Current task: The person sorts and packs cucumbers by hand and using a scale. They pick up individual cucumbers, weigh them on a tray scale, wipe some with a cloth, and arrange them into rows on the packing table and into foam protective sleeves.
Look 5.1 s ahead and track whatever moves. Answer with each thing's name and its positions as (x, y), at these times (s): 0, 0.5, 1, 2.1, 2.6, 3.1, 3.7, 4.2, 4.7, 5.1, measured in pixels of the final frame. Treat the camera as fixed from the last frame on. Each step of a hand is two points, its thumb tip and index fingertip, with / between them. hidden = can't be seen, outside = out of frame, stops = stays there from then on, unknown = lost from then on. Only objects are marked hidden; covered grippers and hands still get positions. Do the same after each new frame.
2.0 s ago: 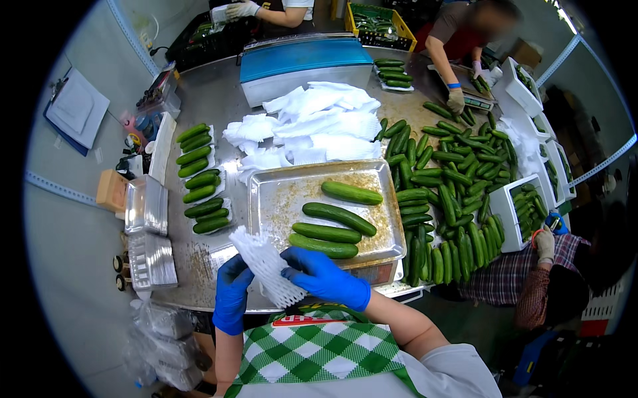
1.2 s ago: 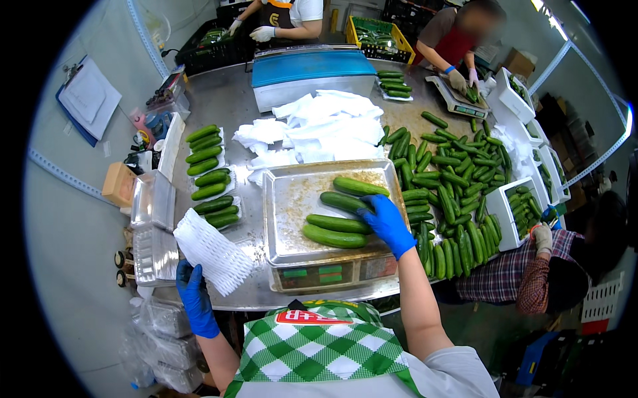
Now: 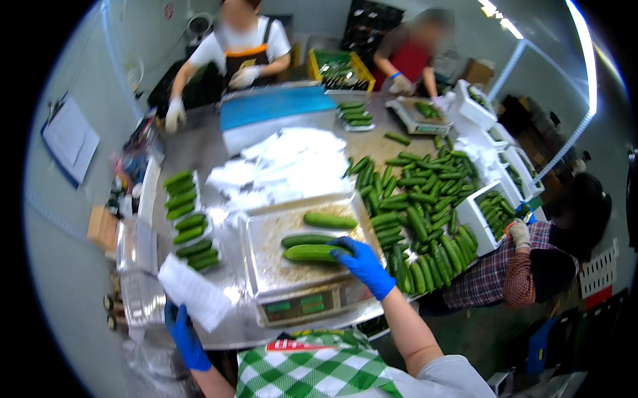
white foam net sleeve: (194, 292) (194, 289) (193, 288) (191, 287) (204, 288) (220, 284) (225, 291) (208, 304) (213, 308) (211, 310)
curved dark green cucumber: (311, 241) (311, 241) (311, 241) (299, 227) (309, 226) (321, 222) (330, 217) (229, 287) (235, 294) (224, 296)
thick light green cucumber: (316, 253) (308, 240) (309, 242) (308, 239) (325, 234) (335, 231) (339, 228) (239, 300) (238, 303) (227, 305)
left hand: (183, 308)/(175, 295) (181, 302)/(177, 297) (182, 302)/(178, 295) (180, 302)/(176, 298) (212, 305)/(207, 299) (226, 300)/(226, 294) (231, 305)/(234, 291) (232, 315)/(230, 302) (230, 321)/(232, 312) (231, 320)/(232, 310)
right hand: (333, 254)/(332, 245) (322, 236)/(323, 231) (324, 247)/(322, 231) (317, 241)/(304, 219) (323, 241)/(312, 216) (328, 241)/(317, 215) (327, 240)/(321, 211) (214, 313)/(204, 284) (225, 307)/(219, 290) (224, 307)/(210, 288)

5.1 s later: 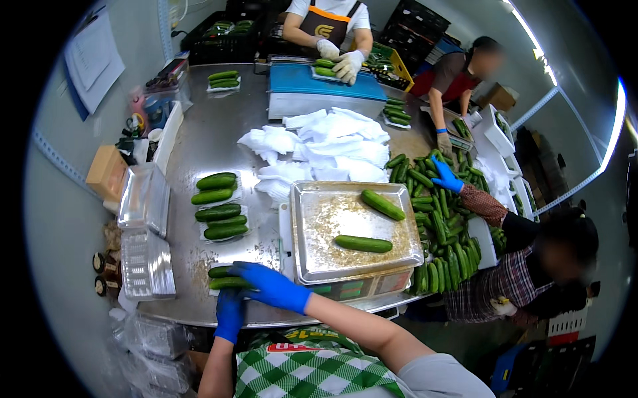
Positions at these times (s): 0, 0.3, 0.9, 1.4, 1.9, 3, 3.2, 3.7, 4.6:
white foam net sleeve: (221, 289) (239, 288) (238, 285) hidden hidden (225, 208) (221, 179) (220, 165) hidden
light green cucumber: (383, 205) (383, 205) (377, 202) (235, 274) (222, 271) (219, 197) (216, 165) (214, 151) hidden
slim green cucumber: (363, 244) (359, 245) (369, 216) (239, 292) (227, 287) (222, 212) (218, 180) (215, 163) hidden
left hand: (242, 301)/(245, 291) (238, 302)/(242, 291) (235, 304)/(243, 292) (243, 306)/(245, 293) (242, 308)/(244, 299) (227, 218)/(225, 184) (221, 193)/(222, 161) (230, 202)/(224, 177) (355, 362)/(368, 357)
right hand: (250, 289)/(238, 266) (369, 252)/(365, 230) (378, 226)/(384, 193) (260, 295)/(242, 259) (247, 294)/(235, 264) (360, 254)/(362, 239) (361, 256)/(364, 240) (358, 255)/(363, 240) (369, 397)/(368, 394)

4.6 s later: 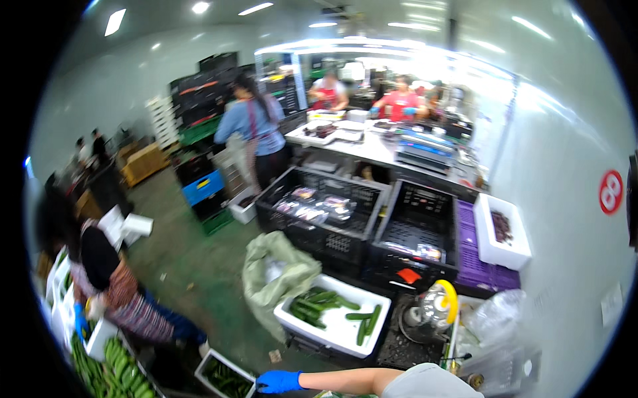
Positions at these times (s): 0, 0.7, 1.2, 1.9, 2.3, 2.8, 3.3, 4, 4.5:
left hand: outside (269, 375)/(265, 372) (267, 373)/(264, 371) (270, 369)/(267, 367) (272, 368)/(269, 366) stops
right hand: (259, 390)/(259, 387) (357, 372)/(362, 370) (342, 368)/(347, 366) (362, 380)/(367, 378) (349, 372)/(354, 371) (355, 374)/(360, 373) stops

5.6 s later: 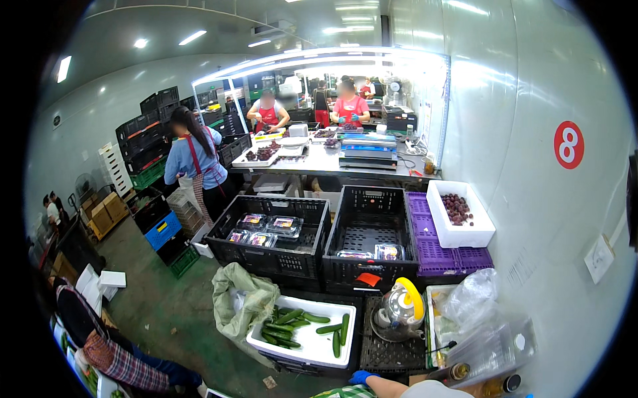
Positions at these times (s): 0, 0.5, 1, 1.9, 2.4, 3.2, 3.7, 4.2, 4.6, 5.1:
left hand: (267, 395)/(268, 395) outside/(269, 397) (270, 396)/(272, 395) outside outside outside unknown
right hand: (346, 383)/(351, 380) (347, 380)/(351, 377) (352, 378)/(356, 375) (346, 378)/(349, 376) (348, 377)/(353, 377) (299, 387)/(305, 384) outside outside unknown

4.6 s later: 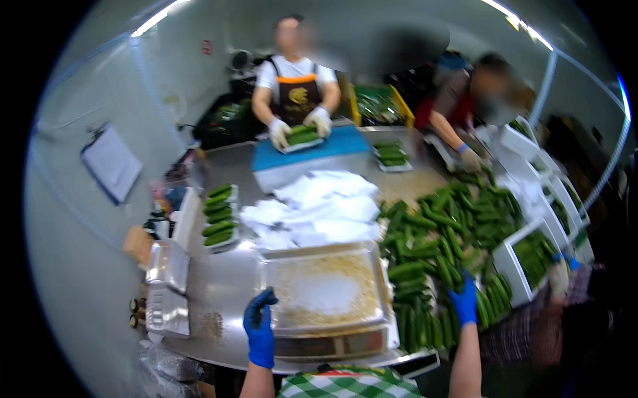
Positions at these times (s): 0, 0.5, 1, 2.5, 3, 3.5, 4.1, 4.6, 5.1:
plump green cucumber: hidden (435, 266) (417, 258) (324, 311) stops
white foam net sleeve: hidden hidden hidden (343, 223) (335, 237) (343, 237) (176, 344) (174, 356) (176, 338)
long curved green cucumber: hidden hidden hidden hidden hidden hidden (417, 245) (417, 246) (361, 265)
left hand: (267, 305)/(268, 291) (284, 306)/(285, 290) (353, 301)/(342, 273) (293, 290)/(286, 272) (279, 287)/(276, 274) (315, 293)/(288, 265) (174, 352)/(166, 343) (175, 363)/(168, 356) (174, 345)/(168, 336)
right hand: (449, 290)/(463, 269) (434, 282)/(448, 259) (410, 274)/(424, 252) (323, 292)/(304, 274) (339, 245)/(339, 237) (359, 254)/(355, 244) (410, 256)/(404, 248) (423, 248)/(427, 238) (374, 277)/(378, 264)

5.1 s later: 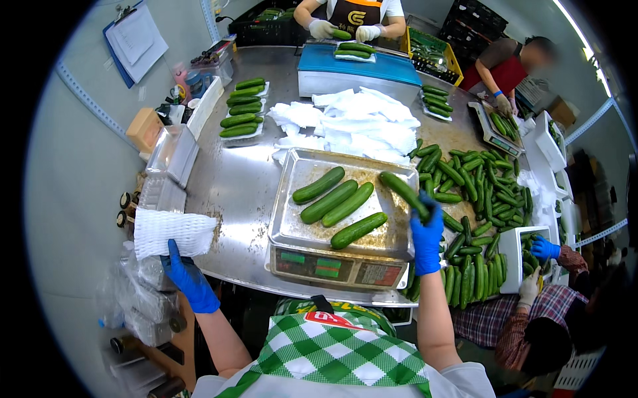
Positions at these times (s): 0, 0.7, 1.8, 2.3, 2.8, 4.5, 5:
thick green cucumber: (329, 202) (339, 190) (442, 283) (467, 235) (464, 216) stops
white foam net sleeve: (174, 234) (133, 228) (174, 189) (171, 216) (203, 218) (222, 188) (213, 216)
long curved green cucumber: (404, 194) (389, 203) stops
left hand: (170, 242)/(163, 231) (130, 233)/(127, 222) (167, 196)/(165, 184) (165, 222)/(162, 211) (196, 226)/(192, 217) (212, 200)/(208, 192) (206, 224)/(196, 216)
right hand: (414, 211)/(422, 199) (325, 209)/(319, 195) (459, 297)/(458, 286) (468, 255)/(469, 246) (449, 235)/(449, 229) (425, 174)/(434, 165) (438, 169)/(436, 159)

